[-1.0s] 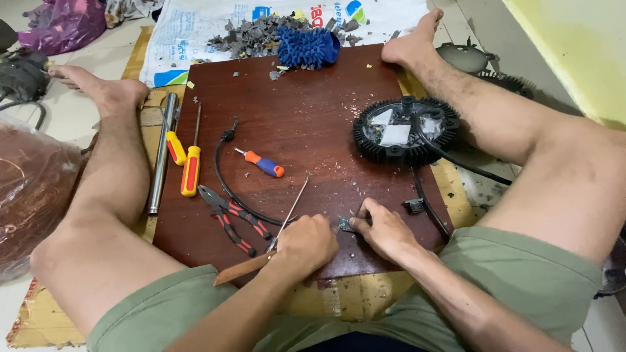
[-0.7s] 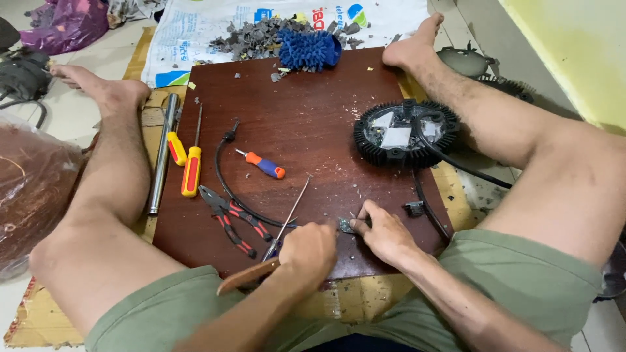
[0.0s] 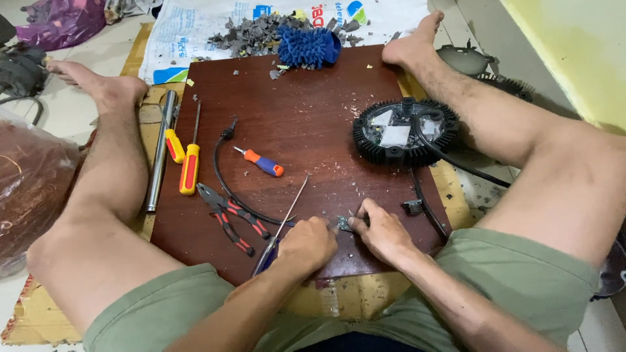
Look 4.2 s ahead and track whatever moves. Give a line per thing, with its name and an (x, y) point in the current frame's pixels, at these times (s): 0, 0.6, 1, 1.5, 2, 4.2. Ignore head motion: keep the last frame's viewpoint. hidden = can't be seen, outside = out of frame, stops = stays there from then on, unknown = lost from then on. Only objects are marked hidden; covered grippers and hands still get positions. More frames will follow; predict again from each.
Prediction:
knife with wooden handle: (279, 264) (330, 233) (262, 256) (274, 261) (332, 231) (336, 229)

